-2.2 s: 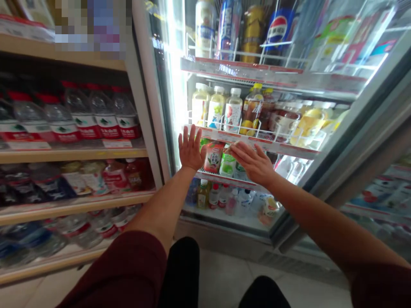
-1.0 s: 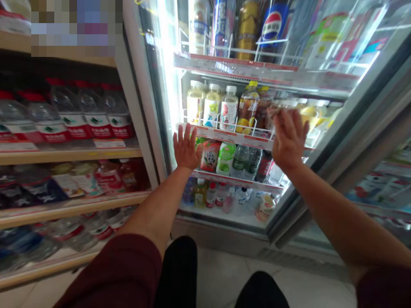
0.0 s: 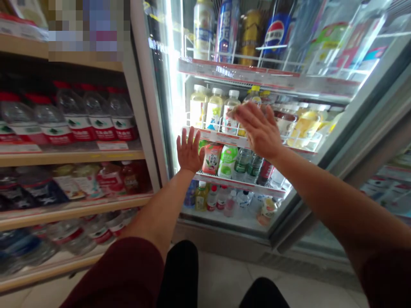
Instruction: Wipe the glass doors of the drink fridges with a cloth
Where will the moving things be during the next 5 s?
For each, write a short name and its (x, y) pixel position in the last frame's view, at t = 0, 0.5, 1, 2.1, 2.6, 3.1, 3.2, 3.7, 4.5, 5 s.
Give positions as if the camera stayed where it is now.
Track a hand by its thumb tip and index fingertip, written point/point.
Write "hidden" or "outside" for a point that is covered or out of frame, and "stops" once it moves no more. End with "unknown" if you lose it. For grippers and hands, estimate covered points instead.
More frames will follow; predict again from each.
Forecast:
small brownish patterned cloth: (236, 113) (251, 71) (272, 102) (214, 178) (229, 190) (242, 195) (244, 186) (218, 128) (209, 137) (223, 128)
left hand: (204, 147)/(199, 131) (204, 147)/(199, 131) (204, 147)/(198, 130) (203, 148)/(198, 131) (204, 148)/(198, 131) (204, 148)/(198, 131) (204, 148)/(198, 130) (203, 147)/(197, 131) (219, 146)/(214, 135) (224, 148)/(230, 137)
right hand: (248, 126)/(234, 110) (254, 98)/(245, 77) (274, 129)/(270, 109) (226, 186)/(213, 180) (243, 197)/(228, 191) (256, 202)/(239, 198) (257, 194)/(242, 188) (215, 149)/(218, 128) (260, 149)/(267, 131) (260, 150)/(266, 132)

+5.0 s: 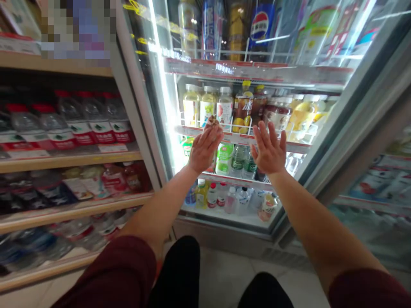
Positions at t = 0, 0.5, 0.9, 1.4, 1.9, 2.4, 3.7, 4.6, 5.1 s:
small brownish patterned cloth: (213, 126) (221, 138) (207, 126) (216, 149) (218, 160) (216, 142) (223, 148) (230, 154) (218, 158)
left hand: (215, 145)/(221, 134) (211, 153)/(224, 143) (201, 146)/(212, 133) (202, 156)/(218, 151) (207, 164)/(222, 165) (205, 154)/(220, 147) (210, 155)/(227, 149) (217, 159)/(232, 158) (207, 163)/(221, 163)

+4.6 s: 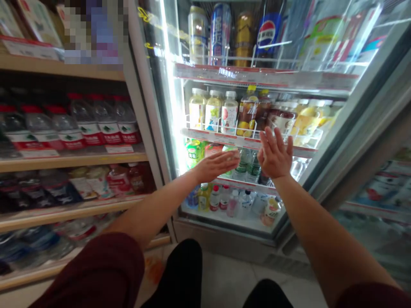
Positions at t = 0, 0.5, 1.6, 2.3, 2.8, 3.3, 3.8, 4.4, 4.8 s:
small brownish patterned cloth: (235, 157) (223, 161) (236, 144) (195, 144) (212, 146) (217, 144) (223, 152) (217, 134) (229, 137)
left hand: (222, 161)/(237, 161) (211, 166)/(226, 165) (222, 156)/(240, 153) (193, 159)/(204, 147) (205, 161)/(220, 153) (211, 159)/(227, 152) (213, 161)/(229, 156) (212, 150)/(225, 140) (223, 149)/(237, 139)
right hand: (260, 150)/(260, 132) (261, 150)/(262, 132) (262, 150)/(261, 132) (262, 150)/(262, 132) (261, 150)/(262, 133) (261, 150)/(261, 133) (261, 149)/(261, 133) (262, 149)/(266, 132) (262, 147)/(269, 130)

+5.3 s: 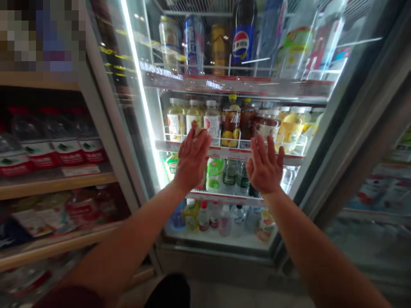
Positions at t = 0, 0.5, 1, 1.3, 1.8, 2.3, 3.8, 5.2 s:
small brownish patterned cloth: (200, 133) (223, 152) (226, 176) (219, 155) (227, 161) (228, 179) (196, 113) (198, 144)
left hand: (205, 159)/(214, 142) (213, 168)/(229, 156) (210, 184)/(229, 180) (210, 171)/(226, 161) (211, 167)/(235, 163) (213, 186)/(235, 187) (201, 144)/(213, 124) (187, 154)/(200, 141)

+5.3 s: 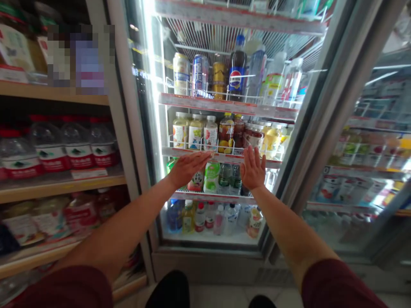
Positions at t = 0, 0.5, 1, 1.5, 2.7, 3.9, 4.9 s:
small brownish patterned cloth: (209, 156) (200, 145) (210, 144) (185, 124) (227, 202) (222, 130) (200, 106)
left hand: (195, 162)/(211, 155) (192, 157)/(205, 147) (199, 157)/(212, 149) (184, 142)/(192, 128) (218, 205)/(230, 202) (213, 145)/(224, 136) (196, 127)/(205, 115)

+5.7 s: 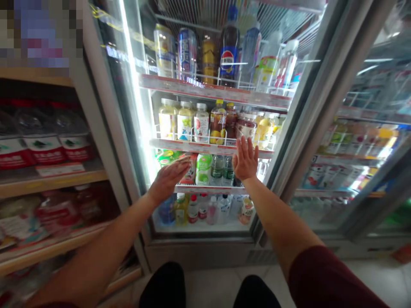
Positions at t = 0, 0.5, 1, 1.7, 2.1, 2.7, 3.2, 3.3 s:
small brownish patterned cloth: (179, 156) (174, 187) (189, 182) (204, 182) (202, 167) (213, 132) (176, 92) (161, 129)
right hand: (235, 154)/(236, 139) (234, 155)/(237, 139) (235, 156)/(238, 140) (234, 158)/(239, 142) (200, 174)/(200, 165) (225, 149)/(215, 135) (191, 117)/(178, 100) (182, 135)/(166, 126)

